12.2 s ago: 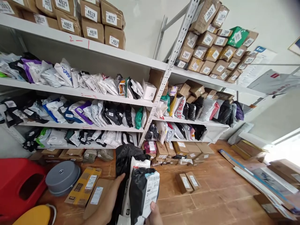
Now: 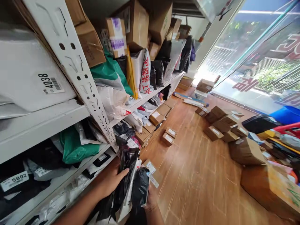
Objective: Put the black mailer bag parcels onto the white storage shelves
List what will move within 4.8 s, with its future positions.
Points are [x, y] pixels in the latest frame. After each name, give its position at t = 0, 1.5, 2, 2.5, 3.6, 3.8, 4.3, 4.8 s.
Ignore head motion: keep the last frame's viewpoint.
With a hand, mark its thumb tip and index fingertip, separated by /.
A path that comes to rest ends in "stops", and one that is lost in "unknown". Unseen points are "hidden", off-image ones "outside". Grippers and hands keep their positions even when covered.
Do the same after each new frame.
bunch of black and white mailer bags: [123, 184] [101, 159] [101, 161] [98, 163] [101, 163] [100, 165] [97, 166] [100, 165]
small black mailer bag: [140, 189] [106, 152] [105, 152] [103, 154] stops
right hand: [147, 184]/[140, 179] [105, 148]/[108, 146] [106, 155]/[107, 148] [105, 157]/[106, 150] [105, 156]/[108, 152] [105, 157]/[107, 152] [103, 161]/[106, 153] [105, 159]/[107, 151]

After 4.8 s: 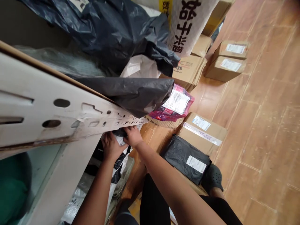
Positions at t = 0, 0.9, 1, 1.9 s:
left hand: [126, 142]/[110, 130] [126, 140]/[115, 125] [127, 141]/[115, 125] [122, 138]/[113, 129]

